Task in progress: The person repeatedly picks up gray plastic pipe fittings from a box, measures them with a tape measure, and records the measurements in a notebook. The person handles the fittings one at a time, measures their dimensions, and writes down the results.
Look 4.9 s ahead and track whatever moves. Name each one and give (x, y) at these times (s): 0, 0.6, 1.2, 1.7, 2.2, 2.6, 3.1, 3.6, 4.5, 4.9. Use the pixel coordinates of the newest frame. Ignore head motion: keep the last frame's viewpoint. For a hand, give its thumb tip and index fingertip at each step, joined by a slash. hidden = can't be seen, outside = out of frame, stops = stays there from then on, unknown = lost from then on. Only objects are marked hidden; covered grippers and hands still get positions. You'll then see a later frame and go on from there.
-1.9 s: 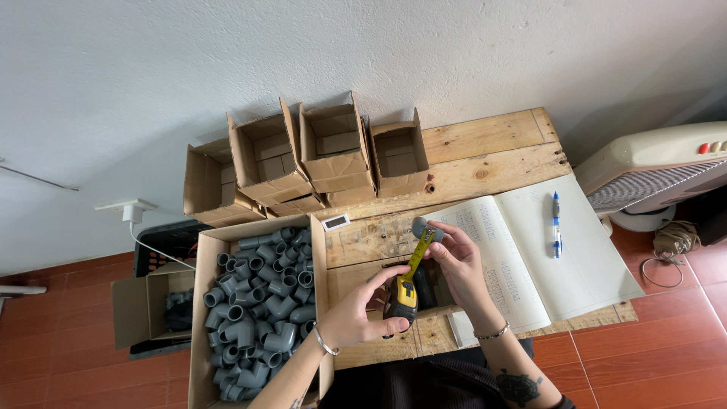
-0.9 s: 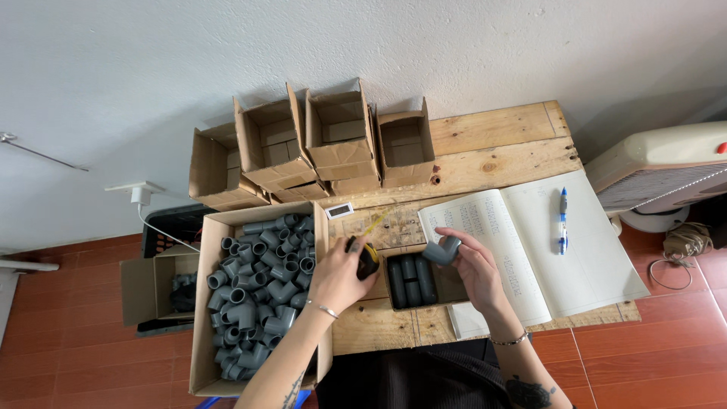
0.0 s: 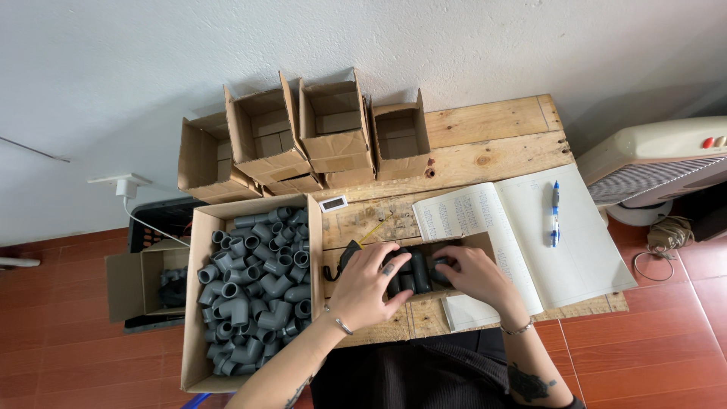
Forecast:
blue and white pen: (556, 214) (556, 214) (558, 211) (593, 193) (575, 189) (579, 189) (551, 209) stops
left hand: (411, 291)/(409, 258) (411, 294)/(409, 253) (412, 297)/(410, 246) (412, 297)/(410, 244) (413, 295)/(410, 244) (412, 295)/(411, 244) (412, 296)/(411, 246) (408, 295)/(406, 253) (271, 274)/(278, 270) (310, 239)/(310, 238)
right hand: (438, 265)/(436, 258) (483, 238)/(468, 225) (570, 195)/(555, 181) (564, 181)/(561, 178) (546, 185)/(543, 190) (550, 187)/(547, 193) (573, 203)/(551, 187) (578, 208)/(553, 188) (457, 215)/(436, 214) (405, 250)/(392, 237)

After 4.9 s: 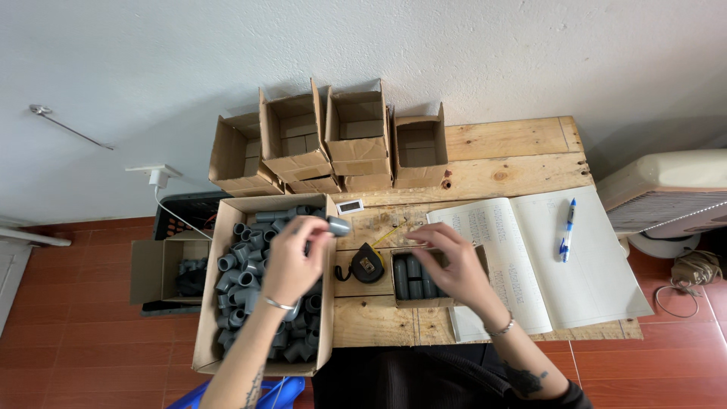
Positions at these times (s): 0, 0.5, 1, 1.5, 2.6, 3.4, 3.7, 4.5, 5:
yellow and black tape measure: (366, 266) (375, 264) (374, 243) (402, 280) (400, 284) stops
gray plastic elbow fitting: (334, 226) (436, 231) (441, 231) (445, 228) (443, 228) (447, 225) stops
left hand: (327, 234)/(327, 233) (381, 271)/(379, 245) (387, 257)/(373, 224) (406, 304)/(416, 260) (406, 307)/(414, 263) stops
right hand: (416, 251)/(405, 238) (425, 243)/(440, 223) (432, 239)/(447, 216) (438, 238)/(444, 218) (437, 238)/(442, 217) (440, 235)/(444, 217) (448, 233)/(445, 222) stops

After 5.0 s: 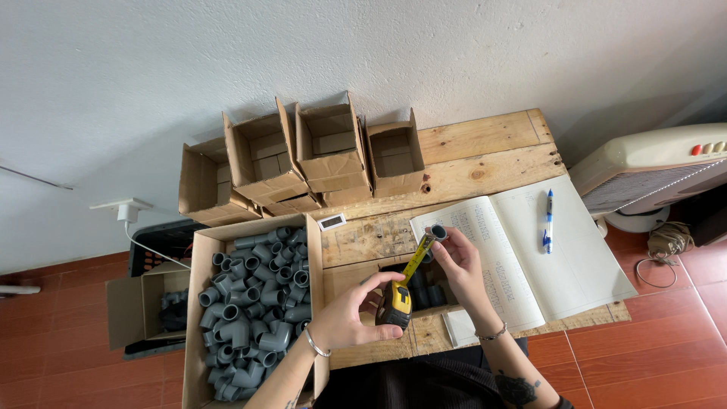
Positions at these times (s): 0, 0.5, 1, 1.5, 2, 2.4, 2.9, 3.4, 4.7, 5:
gray plastic elbow fitting: (435, 234) (436, 234) (439, 238) (439, 238) (439, 238) (439, 238) (432, 242) (424, 245) stops
right hand: (433, 243)/(427, 232) (434, 243)/(427, 232) (447, 236)/(434, 230) (446, 236)/(433, 231) (446, 236)/(433, 230) (447, 236)/(433, 230) (433, 247)/(433, 228) (441, 246)/(425, 230) stops

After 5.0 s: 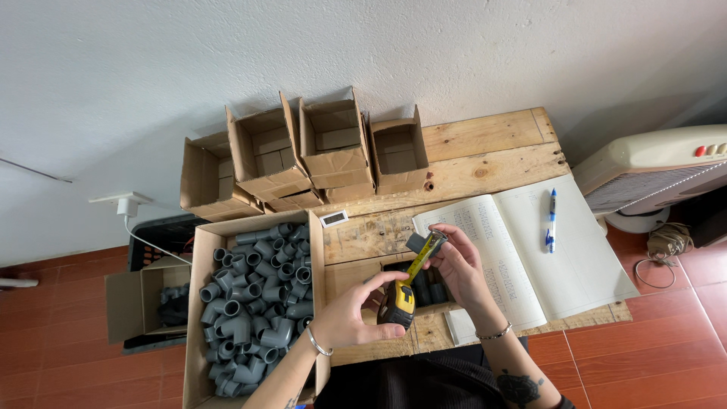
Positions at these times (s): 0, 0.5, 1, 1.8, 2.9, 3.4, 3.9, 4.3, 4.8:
gray plastic elbow fitting: (426, 243) (423, 236) (426, 235) (426, 235) (441, 237) (441, 237) (441, 237) (441, 237) (428, 229)
left hand: (406, 332)/(411, 280) (406, 322)/(402, 265) (410, 325)/(407, 267) (410, 326)/(407, 267) (412, 335)/(413, 277) stops
right hand: (446, 244)/(432, 230) (432, 251)/(438, 237) (432, 251)/(441, 237) (432, 250)/(440, 237) (457, 233)/(442, 226) (457, 235)/(441, 227) (456, 235)/(441, 227) (456, 235)/(441, 227) (445, 241)/(439, 230)

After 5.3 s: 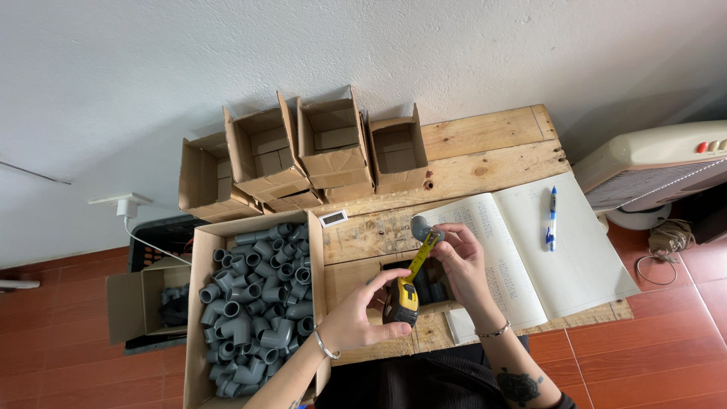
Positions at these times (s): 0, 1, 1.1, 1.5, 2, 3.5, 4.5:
yellow and black tape measure: (402, 301) (402, 301) (402, 301) (397, 298) (361, 277) (350, 278) (350, 278)
blue and white pen: (552, 218) (552, 218) (552, 218) (552, 218) (552, 218) (553, 210) (585, 205)
gray plastic elbow fitting: (425, 229) (425, 229) (424, 229) (431, 229) (438, 254) (432, 270) (432, 270)
left hand: (411, 330)/(412, 275) (411, 329)/(413, 275) (410, 329)/(412, 275) (405, 327)/(406, 271) (376, 291)/(358, 257) (411, 313)/(406, 265) (409, 310)/(405, 258)
right hand: (440, 245)/(437, 232) (441, 244)/(438, 231) (441, 244)/(438, 231) (447, 243)/(445, 236) (449, 263)/(439, 239) (542, 210)/(551, 198) (563, 195)/(560, 196)

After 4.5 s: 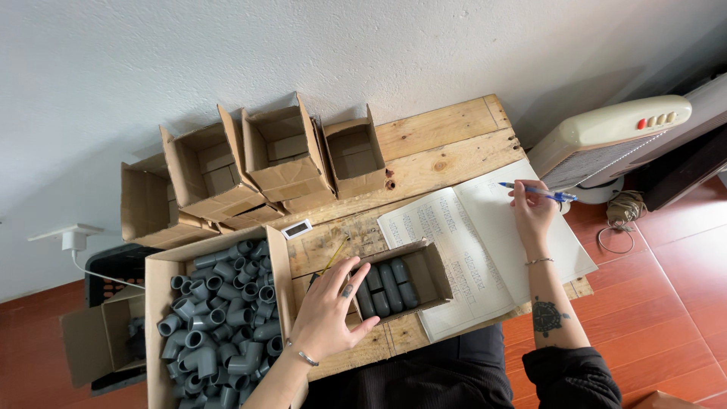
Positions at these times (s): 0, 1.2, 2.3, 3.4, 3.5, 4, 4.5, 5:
blue and white pen: (538, 192) (537, 193) (497, 211) stops
gray plastic elbow fitting: hidden hidden hidden (230, 278) (226, 283) (232, 286) (238, 289) (245, 293)
left hand: (377, 317)/(367, 265) (377, 317)/(369, 265) (353, 297)/(355, 277) (231, 280)/(223, 286) (225, 283)/(220, 290) (250, 326)/(249, 309) (227, 310)/(234, 306) (253, 304)/(248, 289)
right hand: (518, 183)/(516, 184) (517, 183)/(516, 185) (472, 213)/(459, 207) (415, 250)/(400, 251) (408, 252)/(394, 254) (408, 252)/(396, 254) (396, 262)/(384, 262) (393, 266)/(379, 265)

